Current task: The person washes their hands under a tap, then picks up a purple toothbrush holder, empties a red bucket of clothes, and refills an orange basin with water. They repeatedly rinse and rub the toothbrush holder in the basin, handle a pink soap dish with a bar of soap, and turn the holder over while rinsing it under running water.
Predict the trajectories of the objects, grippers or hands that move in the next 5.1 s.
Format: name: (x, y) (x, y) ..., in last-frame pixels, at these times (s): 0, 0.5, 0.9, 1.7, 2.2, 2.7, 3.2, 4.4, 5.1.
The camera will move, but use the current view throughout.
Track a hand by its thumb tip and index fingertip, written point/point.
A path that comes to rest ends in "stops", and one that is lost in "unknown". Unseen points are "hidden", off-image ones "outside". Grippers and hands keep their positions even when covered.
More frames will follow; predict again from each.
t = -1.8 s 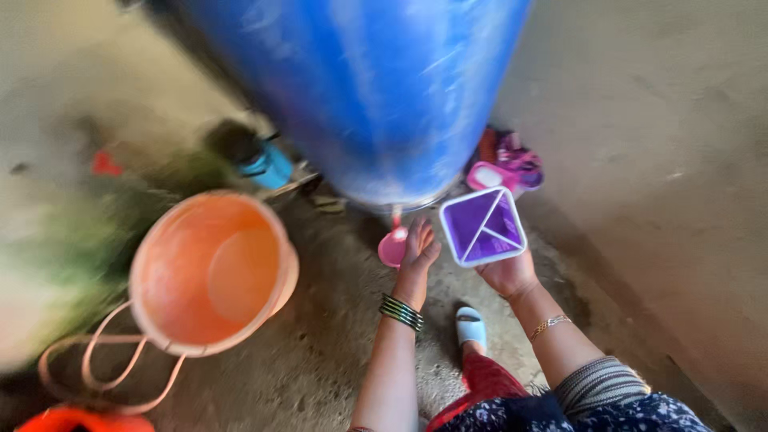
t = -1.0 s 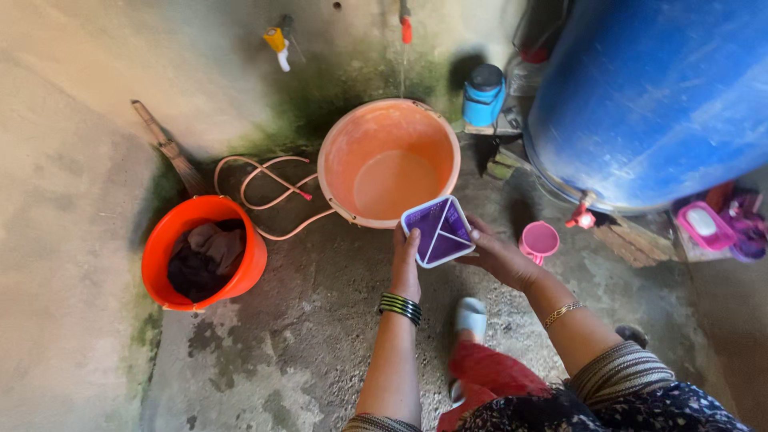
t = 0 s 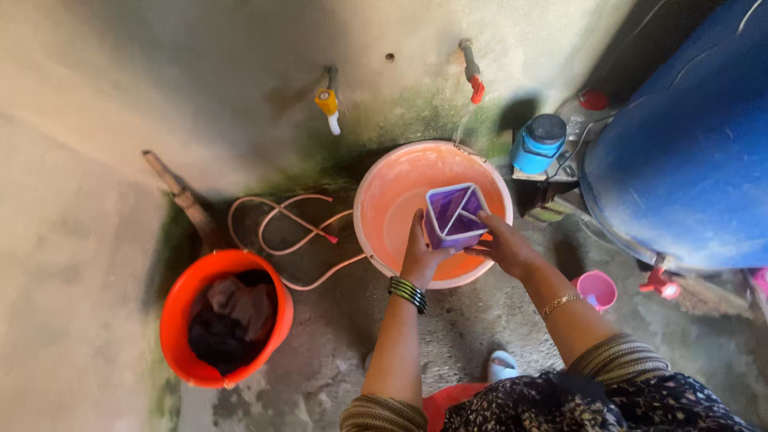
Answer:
purple toothbrush holder with white rim: (456, 217) (405, 218) (424, 213) (341, 192) (220, 261) (263, 242) (266, 257) (173, 381) (180, 403)
left hand: (456, 247)/(425, 205) (401, 247)/(375, 194) (421, 243)/(400, 191) (353, 215)/(303, 183) (240, 278)/(184, 272) (253, 249)/(246, 230) (267, 269)/(246, 249) (184, 388)/(158, 395) (188, 413)/(167, 414)
right hand: (484, 215)/(468, 220) (435, 215)/(415, 218) (456, 210)/(435, 213) (371, 179)/(355, 190) (239, 239)/(236, 248) (267, 240)/(274, 221) (285, 233)/(278, 236) (298, 332)/(307, 332) (295, 325)/(292, 326)

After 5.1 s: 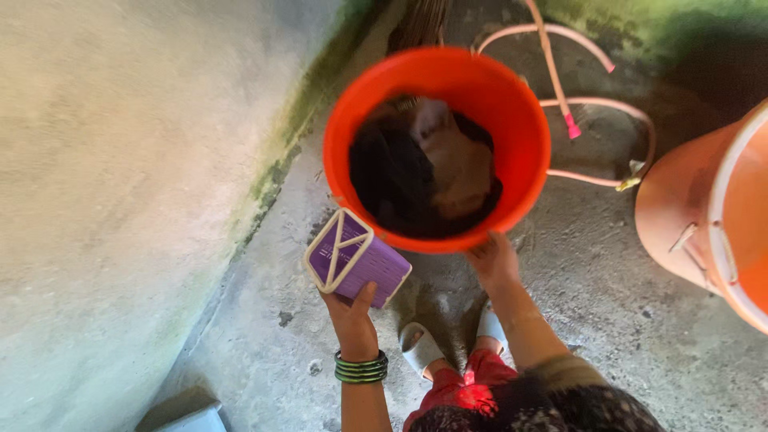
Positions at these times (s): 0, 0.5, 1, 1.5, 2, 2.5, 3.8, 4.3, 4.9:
purple toothbrush holder with white rim: (356, 259) (336, 261) (325, 264) (286, 270) (237, 271) (247, 281) outside outside outside
red plastic bucket: (437, 150) (489, 235) (491, 234) (489, 230) (412, 211) (501, 187) outside outside outside
bundle of black and brown clothes: (424, 167) (453, 222) (446, 215) (450, 215) (412, 211) (377, 207) stops
left hand: (371, 285)/(329, 259) (353, 291)/(310, 264) (345, 293)/(290, 263) (300, 297)/(253, 268) (254, 300)/(207, 273) (263, 308)/(217, 281) outside/(649, 397) outside/(626, 426) outside
right hand: (495, 230)/(484, 226) (516, 221)/(521, 224) (514, 223)/(538, 204) (504, 225)/(524, 220) (331, 248)/(343, 231) (480, 217)/(498, 200) outside outside outside

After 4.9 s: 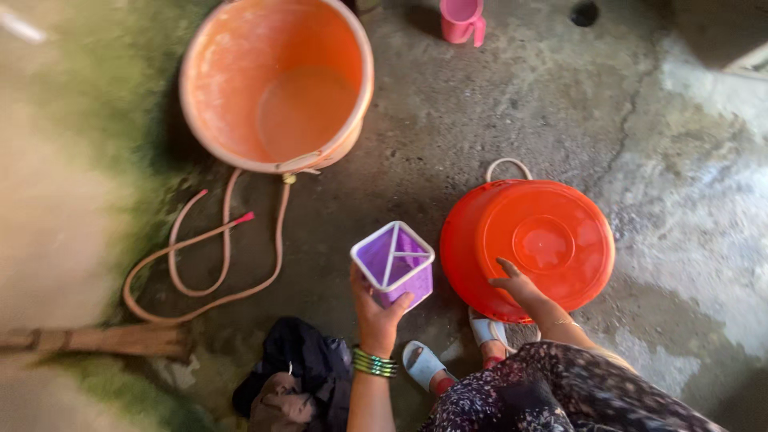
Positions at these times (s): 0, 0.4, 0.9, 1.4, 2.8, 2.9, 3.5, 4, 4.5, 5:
purple toothbrush holder with white rim: (395, 264) (377, 226) (298, 131) (227, 108) outside outside outside outside outside outside
left hand: (410, 295)/(363, 254) (397, 262)/(334, 221) (328, 160)/(249, 120) (258, 148)/(173, 111) outside outside outside outside outside outside/(162, 2)
right hand: (485, 278)/(494, 252) (490, 212)/(483, 190) (432, 209)/(422, 199) (366, 208)/(365, 205) outside (281, 5)/outside outside outside outside outside

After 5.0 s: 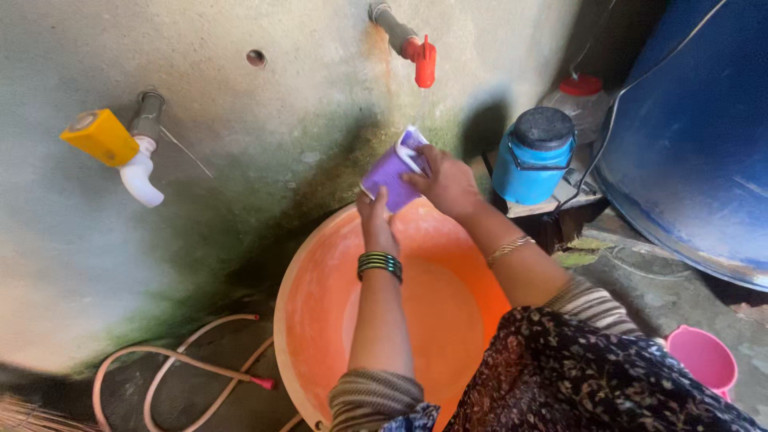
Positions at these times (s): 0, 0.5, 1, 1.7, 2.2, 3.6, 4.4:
purple toothbrush holder with white rim: (397, 170) (400, 152) (405, 188) (405, 177) (403, 181) (424, 159) (407, 166)
left hand: (380, 188)/(359, 182) (362, 167)/(386, 158) (366, 180)/(391, 164) (362, 195)/(389, 180) (365, 207)/(384, 184) (370, 184)/(393, 190) (372, 168)/(395, 153)
right hand: (406, 178)/(417, 151) (443, 159)/(431, 142) (448, 213)/(424, 193) (421, 213)/(409, 198) (407, 204)/(406, 194) (427, 205)/(431, 199) (384, 174)/(389, 179)

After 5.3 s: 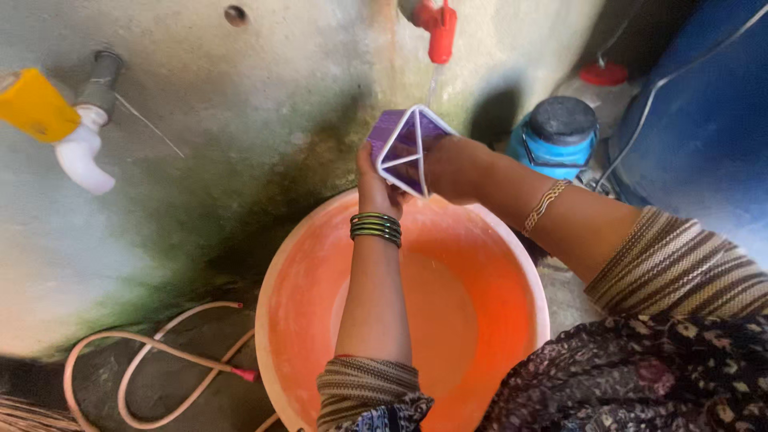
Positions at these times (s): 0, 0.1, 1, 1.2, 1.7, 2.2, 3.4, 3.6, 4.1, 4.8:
purple toothbrush holder with white rim: (408, 149) (419, 137) (400, 160) (389, 163) (397, 171) (392, 162) (445, 147) (448, 144) (421, 143) (397, 148)
left hand: (366, 145)/(398, 145) (369, 147)/(397, 146) (360, 180)/(380, 165) (348, 179)/(373, 161) (344, 182)/(379, 174) (348, 175)/(373, 156) (441, 150)/(411, 122) (434, 118)/(407, 101) (400, 135)/(374, 139) (391, 147)/(358, 131)
right hand: (430, 181)/(400, 170) (427, 180)/(408, 168) (402, 182)/(416, 179) (432, 184)/(419, 166) (423, 197)/(411, 174) (430, 209)/(404, 180) (452, 153)/(458, 163) (452, 157)/(453, 159) (433, 187)/(428, 174) (407, 174)/(414, 136)

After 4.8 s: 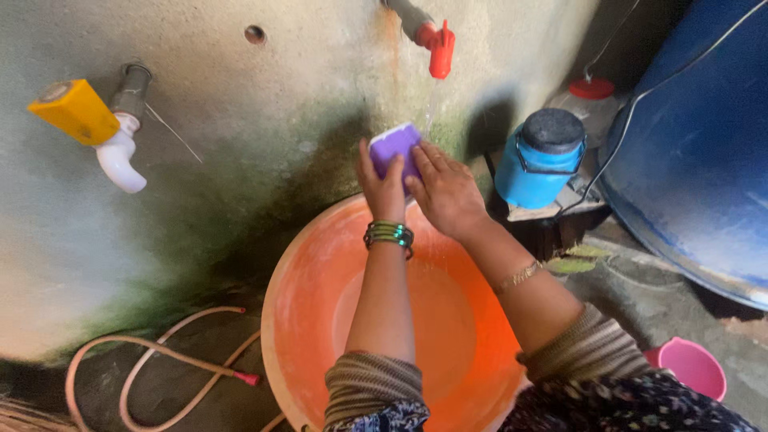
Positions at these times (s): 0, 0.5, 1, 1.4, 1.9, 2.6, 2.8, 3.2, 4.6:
purple toothbrush holder with white rim: (400, 157) (408, 175) (400, 162) (417, 175) (407, 172) (412, 173) (414, 173) (401, 161) (421, 214)
left hand: (393, 156)/(362, 141) (385, 168)/(378, 151) (389, 154)/(373, 145) (396, 171)/(393, 154) (420, 190)/(379, 143) (422, 190)/(385, 147) (427, 187)/(390, 145) (390, 171)/(371, 163) (381, 217)/(413, 199)
right hand: (409, 181)/(416, 147) (397, 143)/(421, 133) (406, 146)/(423, 134) (405, 123)/(408, 118) (413, 177)/(411, 151) (425, 178)/(427, 166) (413, 162)/(412, 154) (462, 172)/(453, 163) (460, 250)/(439, 238)

